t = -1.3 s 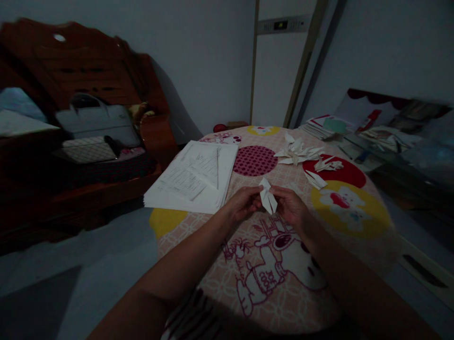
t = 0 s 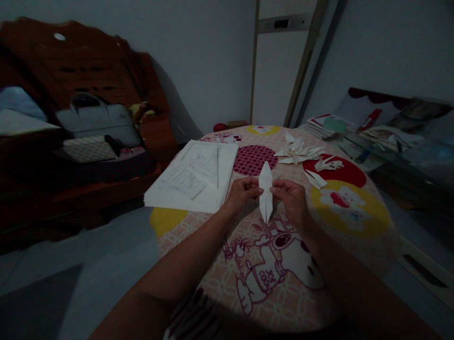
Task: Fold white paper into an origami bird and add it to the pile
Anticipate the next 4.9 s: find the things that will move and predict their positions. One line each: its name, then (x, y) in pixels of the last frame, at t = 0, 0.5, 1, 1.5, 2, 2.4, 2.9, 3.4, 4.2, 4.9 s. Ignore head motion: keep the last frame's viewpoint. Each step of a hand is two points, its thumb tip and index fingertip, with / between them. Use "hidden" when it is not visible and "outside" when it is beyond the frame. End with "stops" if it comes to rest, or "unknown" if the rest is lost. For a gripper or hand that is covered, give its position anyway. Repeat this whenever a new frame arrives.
white folded origami paper: (266, 192) (267, 186) (267, 181) (268, 180) (270, 177) (268, 177) (263, 178) (274, 180) (271, 180) (276, 180)
left hand: (268, 192)/(263, 187) (266, 188)/(261, 179) (265, 184)/(261, 181) (266, 185)/(262, 183) (271, 185)/(265, 184) (271, 182)/(266, 185) (262, 177)/(260, 189) (268, 180)/(270, 185) (258, 173)/(260, 191) (244, 169)/(269, 183)
right hand: (270, 188)/(272, 186) (269, 189)/(270, 194) (268, 190)/(267, 192) (269, 190)/(267, 192) (271, 190)/(270, 197) (271, 190)/(263, 191) (268, 190)/(263, 186) (283, 180)/(278, 195) (281, 179)/(273, 182) (279, 182)/(283, 192)

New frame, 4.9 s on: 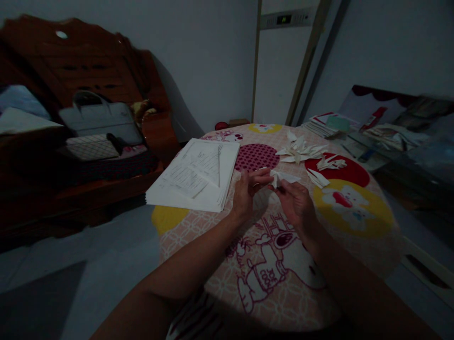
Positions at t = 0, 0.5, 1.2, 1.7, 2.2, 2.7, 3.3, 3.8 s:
white folded origami paper: (277, 178) (279, 178) (278, 177) (275, 181) (273, 180) (273, 180) (266, 178) (272, 177)
left hand: (245, 168)/(271, 181) (271, 182)/(272, 180) (281, 185)/(273, 181) (270, 181)/(271, 185) (267, 180)/(268, 187) (267, 181)/(267, 184) (266, 177)/(266, 181) (277, 187)/(270, 184)
right hand: (281, 180)/(285, 191) (281, 182)/(281, 186) (278, 184)/(276, 190) (281, 181)/(278, 188) (283, 179)/(282, 185) (285, 179)/(282, 184) (270, 188)/(270, 181) (273, 187)/(270, 184)

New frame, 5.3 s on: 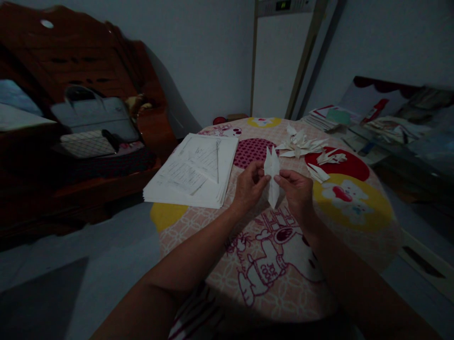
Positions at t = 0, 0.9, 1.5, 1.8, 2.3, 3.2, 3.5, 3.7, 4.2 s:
white folded origami paper: (272, 177) (270, 181) (272, 179) (272, 179) (271, 182) (268, 184) (268, 186) stops
left hand: (273, 176)/(268, 169) (272, 177)/(269, 175) (273, 179)/(272, 171) (272, 179)/(270, 170) (271, 179)/(264, 182) (270, 178)/(262, 181) (271, 179)/(265, 182) (270, 180)/(268, 182) (268, 184)/(270, 181)

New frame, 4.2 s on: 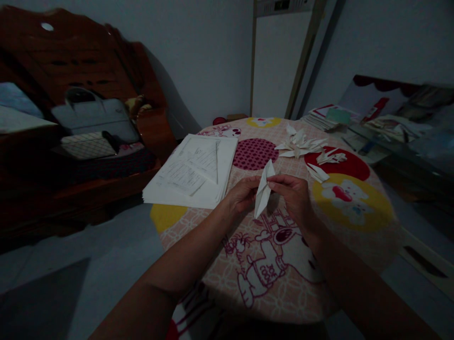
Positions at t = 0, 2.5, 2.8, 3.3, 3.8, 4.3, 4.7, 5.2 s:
right hand: (269, 185)/(268, 180) (269, 184)/(269, 175) (270, 184)/(271, 170) (269, 184)/(271, 187) stops

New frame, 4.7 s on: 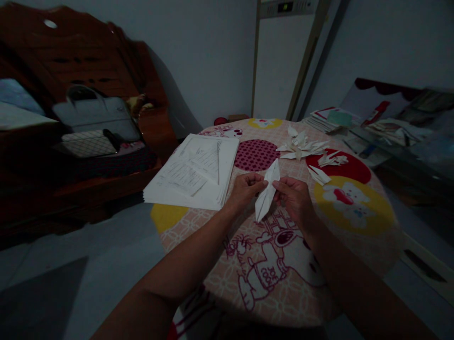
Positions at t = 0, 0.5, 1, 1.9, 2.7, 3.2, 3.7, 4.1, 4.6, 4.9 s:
right hand: (273, 182)/(275, 190) (272, 184)/(275, 191) (274, 184)/(277, 173) (274, 187)/(272, 182) (277, 187)/(271, 188) (277, 188)/(270, 187) (276, 187)/(270, 187) (280, 180)/(275, 177) (276, 182)/(273, 186) (275, 182)/(273, 186)

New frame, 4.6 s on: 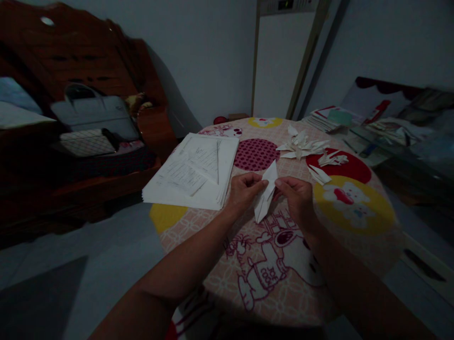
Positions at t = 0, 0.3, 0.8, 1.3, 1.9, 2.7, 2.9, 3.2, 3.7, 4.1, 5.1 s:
white folded origami paper: (267, 192) (267, 193) (270, 195) (274, 198) (271, 203) (272, 194) (273, 190) (271, 181) (263, 186) (266, 193) (272, 204)
left hand: (270, 181)/(265, 187) (270, 181)/(264, 188) (268, 180)/(268, 187) (273, 188)/(271, 187) (272, 190)/(264, 194) (270, 187)/(266, 178) (269, 186)/(271, 181) (274, 184)/(273, 178) (265, 179)/(264, 176) (269, 183)/(266, 180) (272, 185)/(267, 183)
right hand: (276, 182)/(273, 186) (275, 182)/(273, 186) (275, 184)/(275, 188) (277, 183)/(280, 190) (272, 188)/(278, 196) (275, 183)/(276, 192) (275, 184)/(276, 192) (276, 183)/(269, 185) (281, 178)/(278, 179) (272, 184)/(273, 187) (278, 188)/(276, 185)

